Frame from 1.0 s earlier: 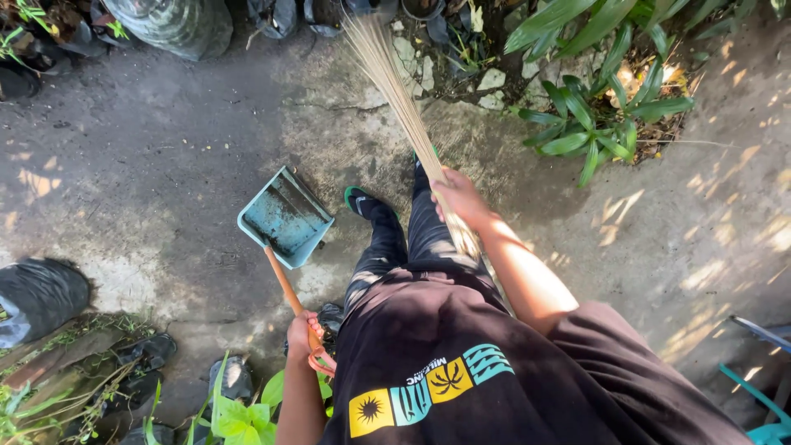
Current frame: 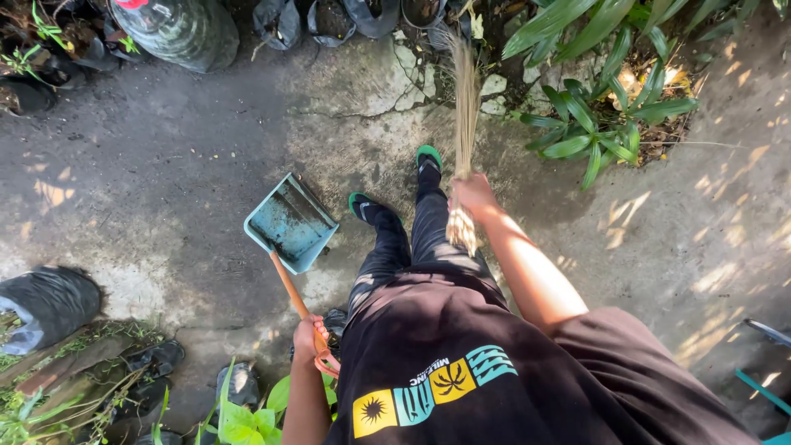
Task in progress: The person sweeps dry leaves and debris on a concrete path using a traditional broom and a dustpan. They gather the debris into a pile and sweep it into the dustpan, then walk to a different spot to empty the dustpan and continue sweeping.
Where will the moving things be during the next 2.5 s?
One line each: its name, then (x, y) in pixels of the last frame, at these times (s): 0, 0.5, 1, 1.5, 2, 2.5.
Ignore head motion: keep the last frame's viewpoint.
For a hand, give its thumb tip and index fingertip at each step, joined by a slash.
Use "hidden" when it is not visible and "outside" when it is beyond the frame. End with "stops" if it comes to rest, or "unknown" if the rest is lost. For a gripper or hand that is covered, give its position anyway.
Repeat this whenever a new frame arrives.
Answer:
straw stick broom: (465, 142) (453, 158) (448, 162) (422, 146) (471, 168) (423, 132)
right hand: (451, 179)/(451, 184) (455, 207)/(459, 206) (454, 213)/(457, 209) (424, 189)/(428, 183) (467, 196)/(468, 203) (438, 186)/(437, 182)

